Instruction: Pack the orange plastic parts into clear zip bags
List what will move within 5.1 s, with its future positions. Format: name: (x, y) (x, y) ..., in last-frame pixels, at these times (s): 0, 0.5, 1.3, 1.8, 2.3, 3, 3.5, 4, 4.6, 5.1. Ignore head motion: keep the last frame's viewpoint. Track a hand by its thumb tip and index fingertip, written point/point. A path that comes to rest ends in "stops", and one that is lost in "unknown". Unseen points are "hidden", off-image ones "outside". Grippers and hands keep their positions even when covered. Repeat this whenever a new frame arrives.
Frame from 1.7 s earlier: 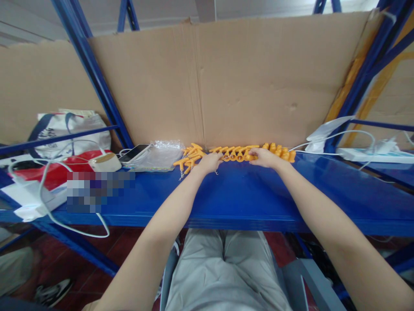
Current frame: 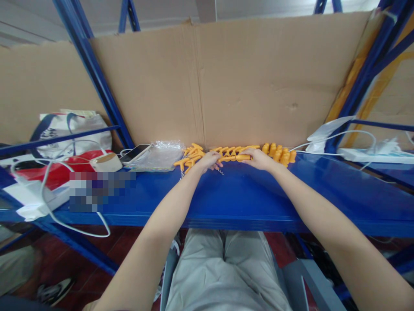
orange T-handle corkscrew: (223, 159) (225, 155) (224, 154) (223, 151) stops
orange plastic corkscrew sleeve: (244, 157) (244, 155) (242, 153) (242, 149) stops
left hand: (221, 157)/(222, 156) (224, 159)/(227, 149) (223, 156)/(223, 151) (226, 152)/(222, 149) stops
right hand: (242, 161)/(236, 157) (242, 159)/(236, 154) (244, 158)/(240, 147) (245, 145)/(243, 147) (244, 143)/(248, 155) (245, 143)/(245, 151) (243, 150)/(244, 148) (242, 142)/(248, 151) (243, 145)/(244, 150) (244, 139)/(244, 153)

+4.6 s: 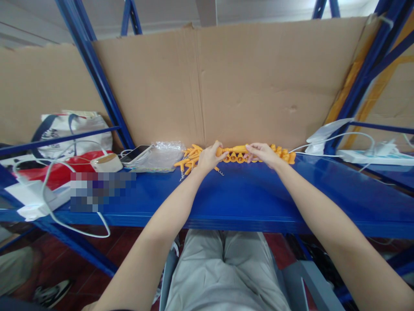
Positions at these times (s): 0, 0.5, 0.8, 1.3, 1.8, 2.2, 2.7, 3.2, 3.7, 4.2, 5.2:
orange T-handle corkscrew: (223, 151) (223, 151) (222, 151) (247, 140) (255, 142) (253, 146) stops
orange plastic corkscrew sleeve: (241, 149) (242, 149) (240, 149) (259, 141) (261, 149) (258, 153) stops
orange T-handle corkscrew: hidden hidden hidden hidden hidden hidden (216, 167) (216, 167) (216, 167) (215, 168) (226, 165)
orange plastic corkscrew sleeve: hidden hidden hidden hidden hidden hidden hidden hidden hidden (267, 149) (255, 164)
left hand: (227, 152)/(221, 148) (227, 152)/(222, 148) (226, 152)/(221, 148) (221, 155)/(221, 149) (221, 159)/(222, 160) (222, 160)/(222, 162) (217, 162)/(220, 164) (216, 167)/(218, 167) (216, 166)/(218, 167) (214, 167)/(218, 166) (222, 168)/(221, 165)
right hand: (242, 146)/(244, 151) (244, 140)/(244, 154) (243, 147)/(242, 148) (256, 143)/(260, 138) (262, 151)/(259, 146) (258, 157)/(255, 150) (271, 154)/(267, 146) (269, 157)/(262, 151) (270, 154)/(261, 150) (268, 152)/(263, 151) (255, 168)/(257, 167)

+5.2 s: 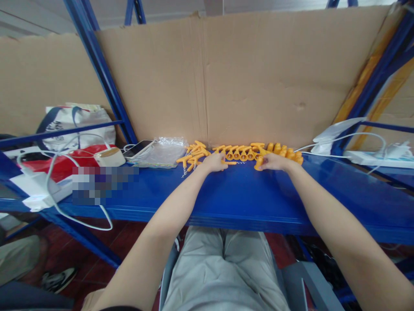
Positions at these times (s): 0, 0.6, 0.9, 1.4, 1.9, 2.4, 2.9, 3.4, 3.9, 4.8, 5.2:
orange T-handle corkscrew: (229, 163) (228, 156) (227, 157) (228, 157) (228, 157) (227, 155) (227, 154) (227, 152) stops
orange plastic corkscrew sleeve: (259, 162) (255, 156) (254, 156) (247, 155) (247, 154) (247, 153) (246, 154) (246, 150) stops
left hand: (225, 166)/(224, 163) (227, 160)/(226, 154) (227, 160)/(226, 155) (228, 161)/(227, 156) (227, 160)/(227, 155) (227, 158)/(227, 151) (231, 156)/(227, 151) (230, 154)/(227, 150) stops
right hand: (259, 167)/(261, 166) (256, 163)/(256, 159) (256, 162)/(256, 157) (250, 159)/(248, 153) (250, 156)/(247, 149) (250, 148)/(247, 152) (248, 151)/(249, 156) (248, 150)/(250, 151) (247, 150)/(251, 147) (248, 150)/(250, 149) (246, 152)/(245, 146)

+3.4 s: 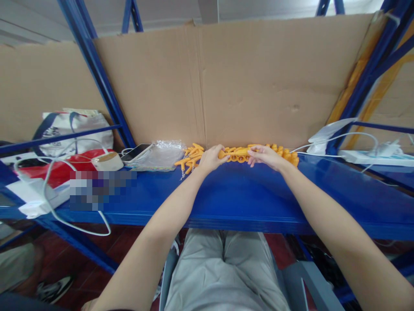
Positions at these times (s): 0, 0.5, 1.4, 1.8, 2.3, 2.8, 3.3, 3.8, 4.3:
orange plastic corkscrew sleeve: (243, 152) (242, 150) (244, 149) (244, 150) (246, 153) (244, 157) (243, 160) (244, 155) (248, 154)
left hand: (227, 156)/(224, 152) (227, 155)/(224, 151) (227, 153)/(224, 150) (227, 154)/(224, 150) (229, 155)/(227, 150) (232, 158)/(226, 156) (235, 161)/(232, 156) (230, 157)/(225, 154) (232, 156)/(228, 152)
right hand: (245, 152)/(246, 153) (243, 151)/(247, 148) (245, 151)/(247, 150) (242, 154)/(242, 147) (244, 157)/(241, 155) (245, 153)/(241, 154) (245, 160)/(245, 160) (241, 158)/(241, 157) (240, 159)/(240, 156)

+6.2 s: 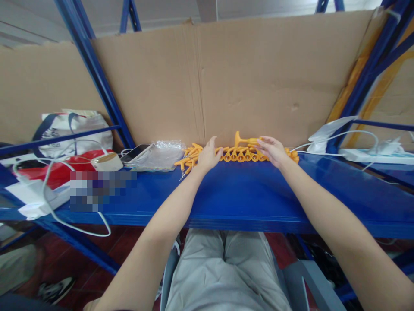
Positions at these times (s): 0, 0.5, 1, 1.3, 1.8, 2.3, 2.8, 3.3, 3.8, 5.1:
orange T-handle corkscrew: (239, 139) (257, 138) (253, 143) stops
orange plastic corkscrew sleeve: (255, 141) (265, 147) (259, 150) (256, 151) stops
orange T-handle corkscrew: hidden hidden hidden (209, 161) (210, 161) (212, 163) (213, 167) stops
left hand: (220, 149)/(218, 138) (204, 164)/(202, 157) (205, 162)/(206, 160) (209, 163)/(211, 160) (212, 163)/(212, 160) (210, 163)/(212, 160) (213, 163)/(218, 160) (214, 165)/(221, 162) (214, 165)/(221, 162) (213, 167)/(217, 165)
right hand: (256, 140)/(258, 139) (262, 149)/(260, 144) (258, 152)/(251, 149) (258, 152)/(251, 149) (256, 150)/(252, 148) (263, 146)/(257, 142) (270, 150)/(265, 147) (269, 150)/(271, 145) (272, 149)/(270, 151) (266, 147)/(265, 150)

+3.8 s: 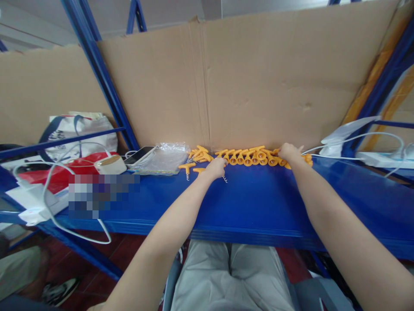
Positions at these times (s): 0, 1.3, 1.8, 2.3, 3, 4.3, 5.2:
orange T-handle corkscrew: (221, 170) (220, 171) (231, 170) (230, 164) (232, 161) (231, 158) (232, 156)
orange plastic corkscrew sleeve: (280, 152) (279, 153) (266, 166) (260, 164) (253, 160) (251, 156) (253, 154)
left hand: (219, 169)/(227, 165) (218, 171)/(223, 169) (224, 172)/(224, 172) (227, 168)/(228, 165) (230, 165)/(231, 158) (235, 159)/(231, 155) (237, 158)/(232, 153)
right hand: (281, 152)/(279, 154) (276, 150)/(275, 154) (263, 170)/(267, 170) (264, 168)/(259, 163) (252, 164)/(247, 159) (254, 158)/(252, 153) (257, 145)/(258, 161)

